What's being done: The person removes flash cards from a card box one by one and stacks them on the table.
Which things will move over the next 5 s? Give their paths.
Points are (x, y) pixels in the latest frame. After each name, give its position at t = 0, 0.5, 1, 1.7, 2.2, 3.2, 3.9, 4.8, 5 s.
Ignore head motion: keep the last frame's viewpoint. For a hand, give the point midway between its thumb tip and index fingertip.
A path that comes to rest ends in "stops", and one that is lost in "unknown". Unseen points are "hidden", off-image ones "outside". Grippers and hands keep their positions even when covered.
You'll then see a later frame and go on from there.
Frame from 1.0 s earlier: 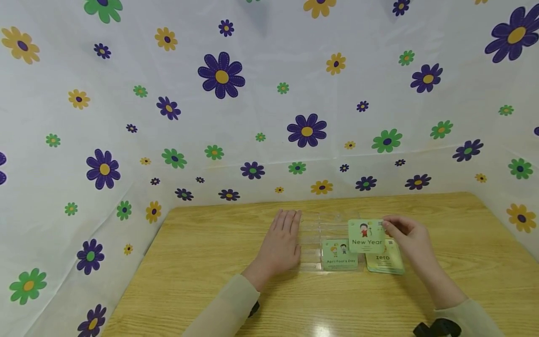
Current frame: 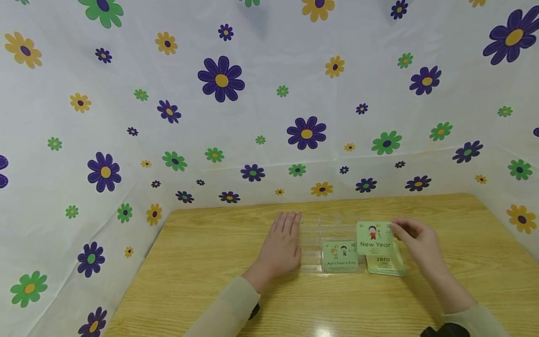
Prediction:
green New Year flash card: (375, 238) (380, 240) (384, 244) (385, 250) (385, 253) (385, 255) stops
right hand: (376, 220) (379, 223) (384, 226) (384, 231) (382, 233) stops

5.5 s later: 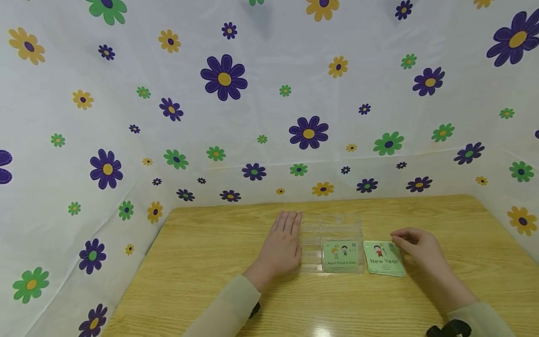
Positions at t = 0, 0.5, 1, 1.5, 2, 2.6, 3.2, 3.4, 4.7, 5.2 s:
right hand: (376, 232) (373, 234) (369, 232) (365, 233) (361, 233) (356, 236) (351, 237) (350, 237) (344, 238) (343, 240)

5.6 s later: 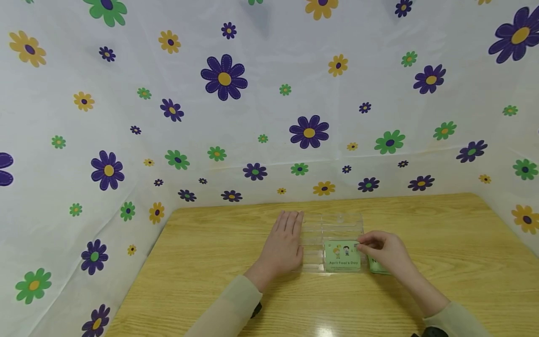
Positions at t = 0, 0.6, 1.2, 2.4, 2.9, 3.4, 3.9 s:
green April Fool's Day flash card: (342, 256) (343, 256) (343, 255) (345, 253) (345, 252) (347, 250) (349, 247)
right hand: (344, 241) (344, 241) (343, 239) (346, 235) (346, 234) (347, 231) (348, 229)

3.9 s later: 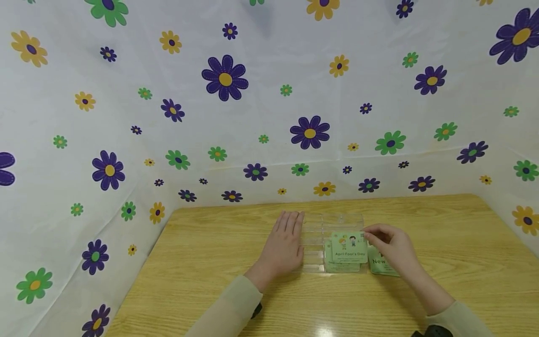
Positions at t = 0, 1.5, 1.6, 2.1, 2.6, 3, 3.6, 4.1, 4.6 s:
green April Fool's Day flash card: (349, 247) (364, 242) (365, 243) (370, 244) (376, 243) (380, 244) (386, 245) (388, 250) (387, 253)
right hand: (349, 229) (363, 225) (364, 225) (369, 226) (375, 225) (378, 226) (383, 227) (385, 231) (383, 233)

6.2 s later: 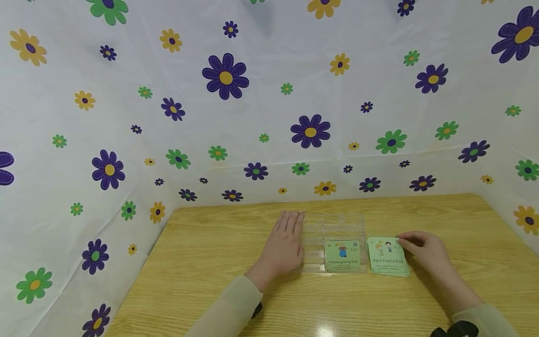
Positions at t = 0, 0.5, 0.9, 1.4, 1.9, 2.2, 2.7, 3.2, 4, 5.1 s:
right hand: (383, 234) (382, 235) (383, 234) (384, 234) (382, 233) (380, 233) (376, 232) (370, 232) (363, 232) (353, 234)

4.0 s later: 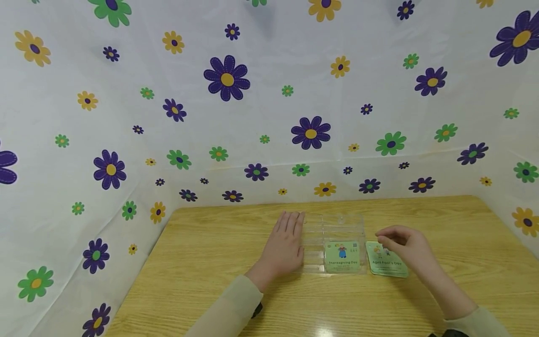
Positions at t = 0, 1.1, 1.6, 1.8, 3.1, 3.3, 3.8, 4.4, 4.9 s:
right hand: (362, 233) (353, 235) (348, 235) (347, 236) (344, 240) stops

